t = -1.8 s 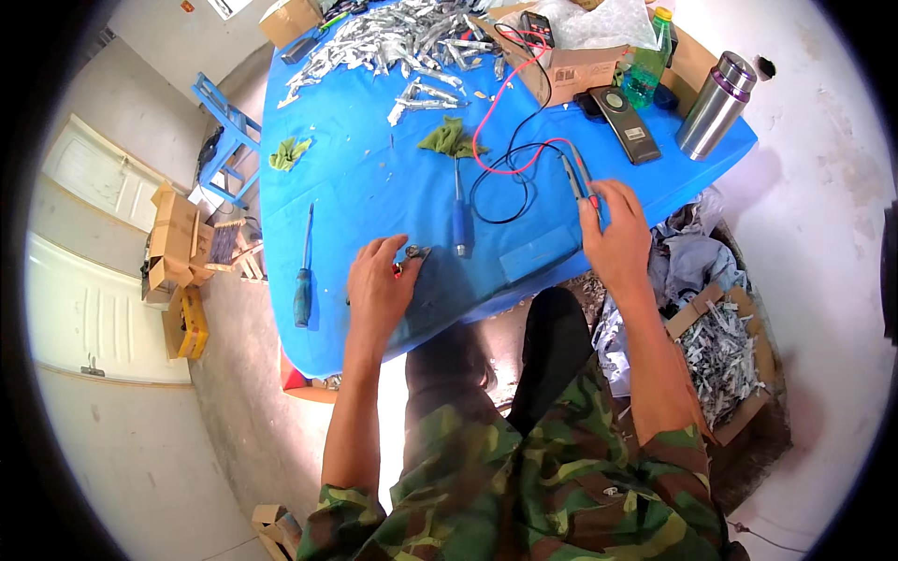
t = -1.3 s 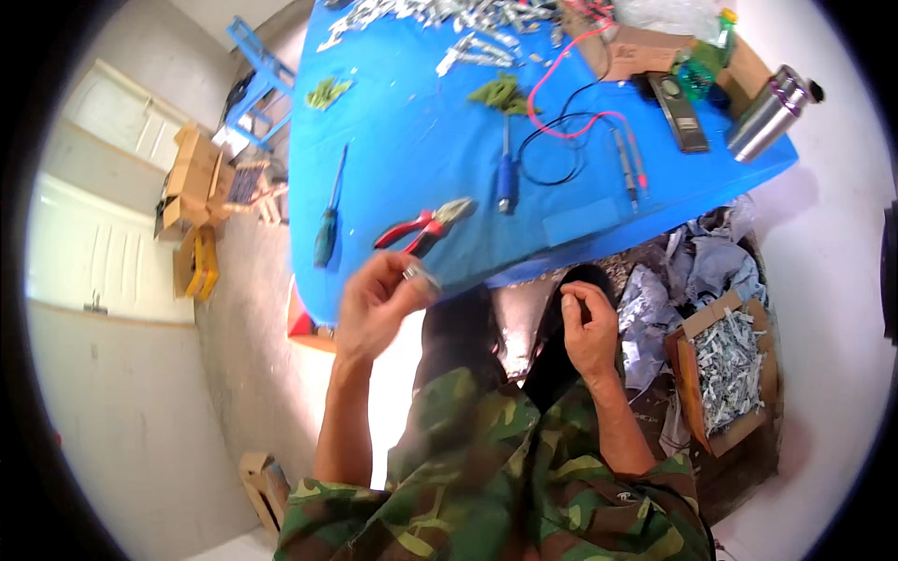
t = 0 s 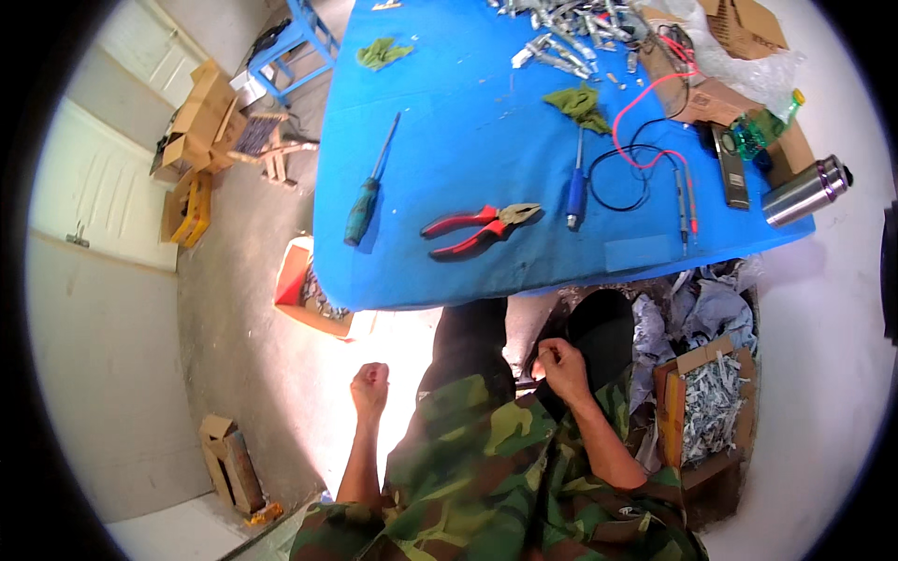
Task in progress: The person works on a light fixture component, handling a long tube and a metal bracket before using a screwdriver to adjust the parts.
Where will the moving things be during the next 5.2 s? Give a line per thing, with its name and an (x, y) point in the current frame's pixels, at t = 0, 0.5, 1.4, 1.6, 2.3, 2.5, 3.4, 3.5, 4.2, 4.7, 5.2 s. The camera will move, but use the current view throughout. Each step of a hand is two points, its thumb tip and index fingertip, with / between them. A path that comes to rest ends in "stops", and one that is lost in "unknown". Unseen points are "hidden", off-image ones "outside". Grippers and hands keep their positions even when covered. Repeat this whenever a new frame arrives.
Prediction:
red and black pliers: (485, 227) (485, 227) (450, 203) (435, 210) stops
long grey-white tube component: (530, 50) (530, 50) (530, 50) (530, 50) (534, 50) (519, 47) (596, 297) (572, 339) (554, 379) (507, 357) (508, 345)
clear plastic cover: hidden hidden hidden hidden hidden hidden hidden hidden hidden (649, 301) (728, 325)
left hand: (383, 366)/(384, 370) (391, 316)/(380, 308) (451, 208)/(448, 204) (469, 165)/(463, 160) (512, 70)/(499, 62) (495, 61)/(482, 60) (527, 307)/(528, 301) (527, 331)/(532, 327) (528, 368)/(521, 344) (448, 335)/(441, 328) (440, 312)/(439, 313)
right hand: (542, 352)/(539, 350) (538, 349)/(537, 346) (626, 238)/(636, 221) (617, 219)/(627, 203) (606, 226)/(611, 214) (607, 226)/(610, 215) (606, 312)/(628, 275) (588, 339)/(599, 306) (571, 370)/(570, 352) (653, 302)/(629, 308) (736, 335)/(715, 331)

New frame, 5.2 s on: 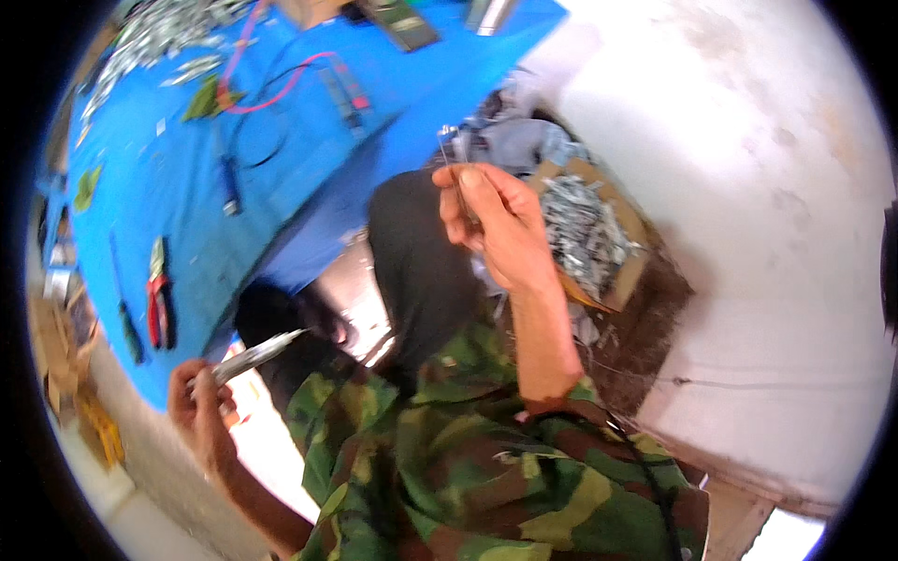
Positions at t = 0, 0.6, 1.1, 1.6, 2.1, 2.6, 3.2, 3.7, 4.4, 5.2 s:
long grey-white tube component: (250, 359) (257, 344) (274, 401) (326, 465) (347, 494) (352, 517) (355, 485) (354, 470) (348, 467) (350, 476)
left hand: (203, 370)/(207, 370) (193, 352)/(197, 352) (248, 351)/(264, 370) (254, 380)/(286, 395) (311, 441)/(298, 409) (333, 455)/(301, 444) (343, 442)/(309, 436) (340, 432)/(308, 445) (339, 434)/(312, 430) (326, 450)/(310, 438)
right hand: (469, 169)/(443, 184) (513, 162)/(505, 150) (322, 389)/(308, 357) (339, 423)/(330, 398) (361, 423)/(352, 405) (365, 450)/(357, 427) (359, 436)/(356, 412) (352, 430)/(353, 406) (351, 424)/(349, 403) (355, 426)/(357, 410)

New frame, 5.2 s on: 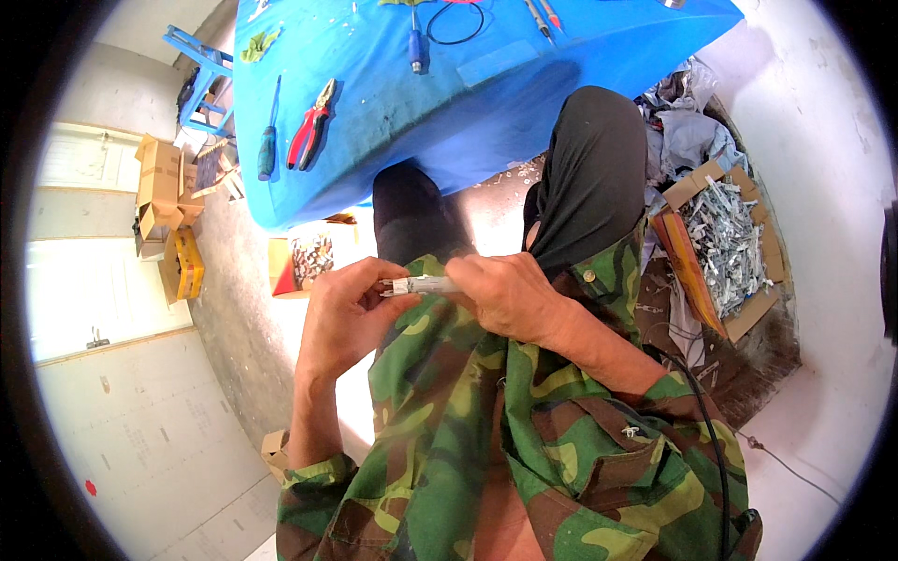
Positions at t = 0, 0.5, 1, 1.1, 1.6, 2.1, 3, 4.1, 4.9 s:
long grey-white tube component: (429, 285) (437, 273) (433, 275) (433, 277) (428, 282) (431, 285) (428, 278) (440, 273) (494, 265)
thin white forked bracket: hidden hidden hidden hidden hidden hidden hidden (474, 217) (519, 214)
left hand: (410, 301)/(401, 279) (408, 285)/(406, 249) (410, 283)/(408, 248) (411, 283)/(408, 250) (412, 285)/(407, 259) (416, 289)/(405, 262) (422, 283)/(408, 267) (398, 285)/(391, 258) (399, 266)/(414, 266)
right hand: (451, 295)/(463, 278) (441, 301)/(445, 289) (441, 303)/(440, 314) (443, 304)/(443, 320) (441, 308)/(446, 328) (439, 313)/(451, 330) (450, 275)/(441, 284) (475, 237)/(479, 230) (519, 200)/(501, 204)

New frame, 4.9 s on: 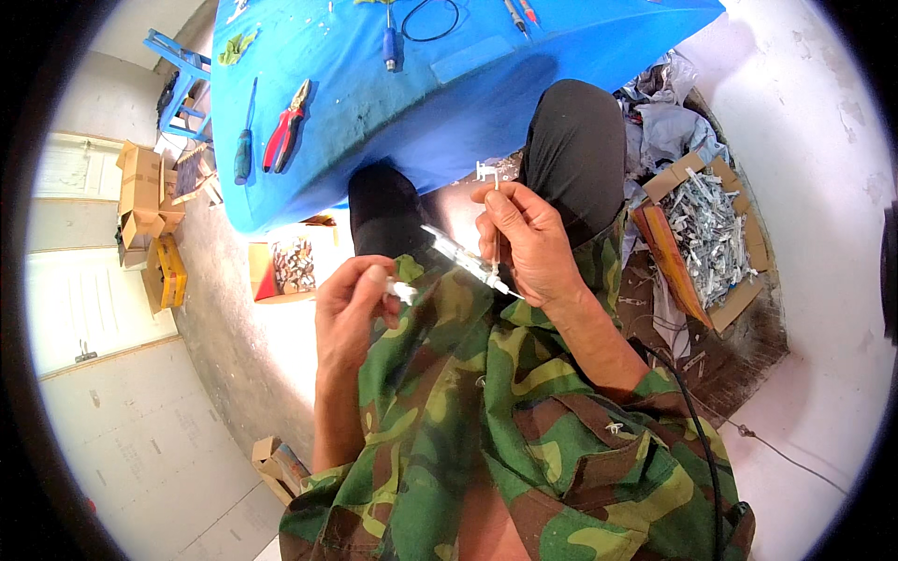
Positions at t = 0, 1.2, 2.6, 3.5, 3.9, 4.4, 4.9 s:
long grey-white tube component: (470, 262) (419, 264) (443, 230) (456, 193) (465, 203) (489, 212) (492, 212)
thin white forked bracket: (494, 210) (481, 225) (496, 214) (457, 222) (445, 225) (457, 232) (463, 233)
small white end piece: (401, 290) hidden (435, 279) (722, 232) hidden hidden hidden
left hand: (375, 266)/(391, 266) (436, 283)/(437, 266) (413, 249)/(432, 244) (547, 197)/(531, 115) (394, 201)/(377, 175) (325, 216)/(319, 208) (298, 146)/(283, 142)
right hand: (493, 196)/(475, 201) (454, 246)/(440, 221) (457, 225)/(433, 215) (460, 198)/(445, 211) (470, 188)/(453, 201) (492, 193)/(476, 201) (494, 195)/(480, 205)

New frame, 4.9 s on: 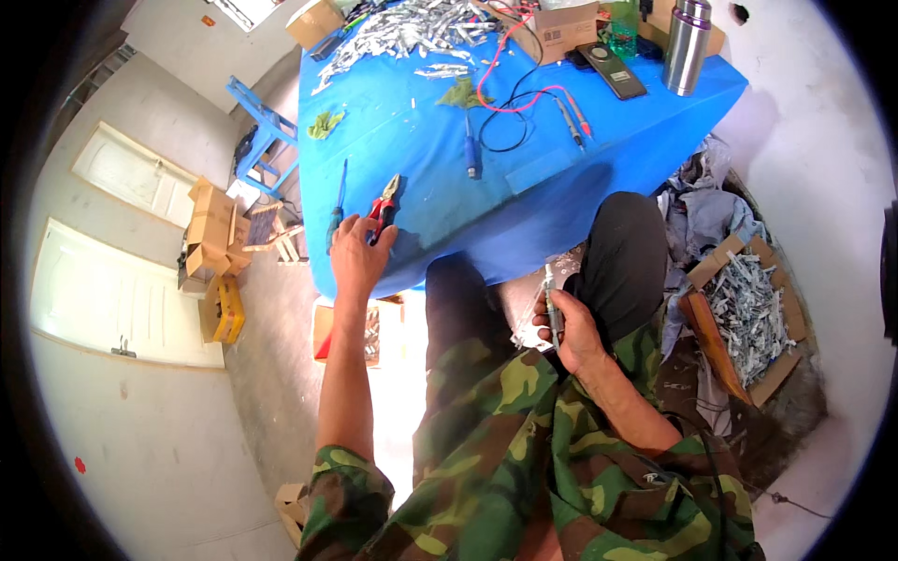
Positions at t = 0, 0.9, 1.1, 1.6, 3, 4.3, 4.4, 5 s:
red and black pliers: (383, 209) (449, 288) (476, 311) (512, 326) (493, 316) (473, 340) (465, 336) (485, 335)
long grey-white tube component: (551, 306) (548, 306) (549, 302) (549, 304) (534, 298) (542, 322) (542, 323) (539, 297)
thin white forked bracket: (526, 323) (521, 311) (520, 310) (528, 296) hidden (487, 343) (479, 340) (517, 329)
left hand: (387, 232)/(373, 227) (412, 296)/(444, 287) (463, 340)/(481, 313) (506, 356)/(513, 360) (482, 344)/(477, 324) (475, 364)/(470, 356) (468, 361)/(461, 355) (488, 357)/(489, 344)
right hand: (553, 291)/(541, 299) (551, 289)/(534, 296) (549, 289)/(536, 292) (550, 289)/(536, 295) (537, 302)/(524, 314) (545, 305)/(528, 326) (544, 302)/(526, 323) (522, 313)/(526, 312)

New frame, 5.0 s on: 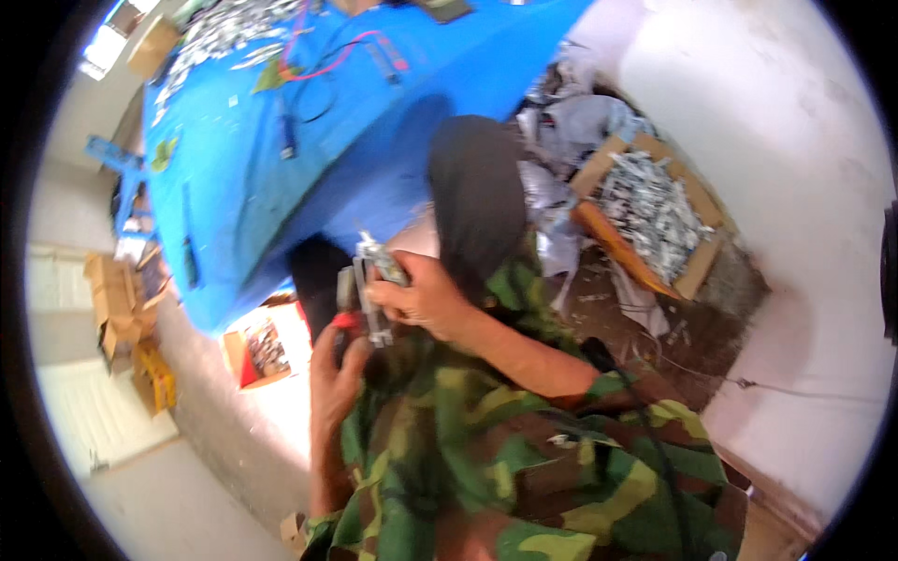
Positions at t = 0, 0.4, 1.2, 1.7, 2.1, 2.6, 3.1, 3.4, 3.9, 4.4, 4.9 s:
red and black pliers: (345, 320) (326, 320) (319, 316) (319, 323) (381, 333) (391, 329) (343, 323) (304, 310) (210, 277) (174, 266) (175, 261)
long grey-white tube component: (383, 262) (628, 213) (509, 183) (432, 198) (419, 238) (414, 237) (401, 234) (393, 224) (382, 207) (337, 207) (318, 208)
left hand: (359, 341)/(357, 326) (338, 335)/(337, 322) (330, 328)/(331, 318) (332, 339)/(332, 325) (395, 361)/(386, 343) (404, 359)/(393, 341) (359, 349)/(349, 342) (320, 333)/(312, 332) (223, 284)/(218, 298) (178, 262)/(183, 279) (179, 266)/(180, 269)
right hand: (370, 286)/(376, 283) (654, 199)/(636, 197) (531, 152)/(496, 163) (447, 176)/(410, 193) (426, 201)/(392, 216) (422, 207)/(391, 216) (409, 227)/(390, 211) (401, 225)/(391, 207) (396, 205)/(392, 190) (355, 205)/(348, 195) (331, 213)/(329, 198)

